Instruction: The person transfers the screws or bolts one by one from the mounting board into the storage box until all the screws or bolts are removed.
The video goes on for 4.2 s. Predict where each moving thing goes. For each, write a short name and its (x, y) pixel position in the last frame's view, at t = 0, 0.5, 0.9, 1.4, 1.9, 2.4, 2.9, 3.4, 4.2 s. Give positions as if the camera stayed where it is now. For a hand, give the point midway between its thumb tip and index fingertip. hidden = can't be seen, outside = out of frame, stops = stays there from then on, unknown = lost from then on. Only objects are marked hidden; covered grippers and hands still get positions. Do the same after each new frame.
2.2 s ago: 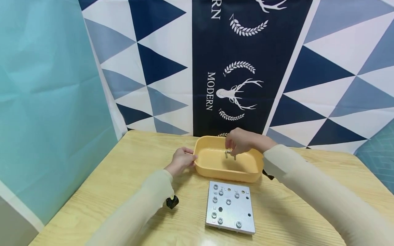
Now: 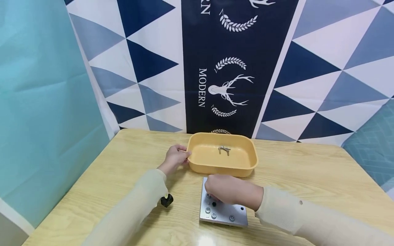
silver socket-head bolt: hidden hidden hidden (222, 197) (223, 198) (223, 196) (221, 195) (222, 179) (222, 154)
right hand: (225, 195) (229, 196) (228, 196) (229, 199) (232, 201) (230, 199) (226, 194) (228, 177) (233, 153)

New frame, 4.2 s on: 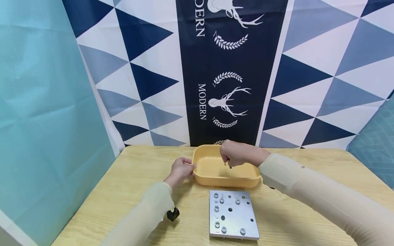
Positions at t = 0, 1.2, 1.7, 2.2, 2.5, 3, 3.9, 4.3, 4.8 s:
right hand: (236, 162) (232, 163) (223, 174) (219, 189) (220, 196) stops

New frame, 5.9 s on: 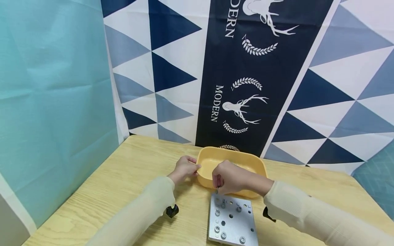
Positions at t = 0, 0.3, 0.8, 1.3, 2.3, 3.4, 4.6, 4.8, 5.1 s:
silver socket-head bolt: (218, 191) (219, 185) (223, 172) (223, 168) (225, 160) stops
right hand: (225, 190) (226, 182) (229, 170) (239, 156) (241, 172) (225, 201) (221, 213) stops

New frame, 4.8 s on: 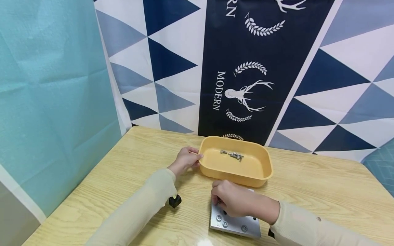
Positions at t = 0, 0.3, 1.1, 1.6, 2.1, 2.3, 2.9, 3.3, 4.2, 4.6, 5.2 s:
silver socket-head bolt: (219, 202) (219, 201) (218, 203) (217, 201) (218, 200) (218, 200) (219, 199) (220, 197) (224, 180) (224, 164) (221, 152)
right hand: (224, 205) (225, 205) (224, 207) (225, 205) (224, 200) (225, 199) (228, 198) (229, 196) (230, 179) (231, 163) (231, 151)

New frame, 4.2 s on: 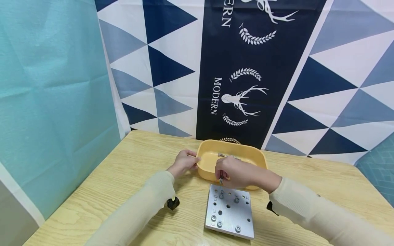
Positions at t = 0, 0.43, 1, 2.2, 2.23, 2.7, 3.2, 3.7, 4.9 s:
silver socket-head bolt: (221, 182) (221, 166) (219, 154) hidden hidden hidden hidden hidden hidden
right hand: (227, 180) (228, 164) (228, 154) (232, 161) (231, 163) (226, 174) (223, 194) (225, 211) (225, 217)

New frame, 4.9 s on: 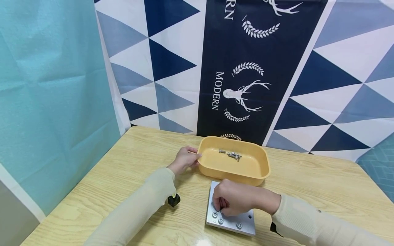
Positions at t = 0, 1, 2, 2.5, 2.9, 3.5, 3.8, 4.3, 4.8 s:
black bolt: (221, 208) (220, 207) (220, 201) (222, 186) (224, 167) (227, 157) (228, 153) (227, 150) (222, 153)
right hand: (227, 212) (227, 210) (227, 199) (229, 183) (230, 164) (233, 154) (235, 148) stops

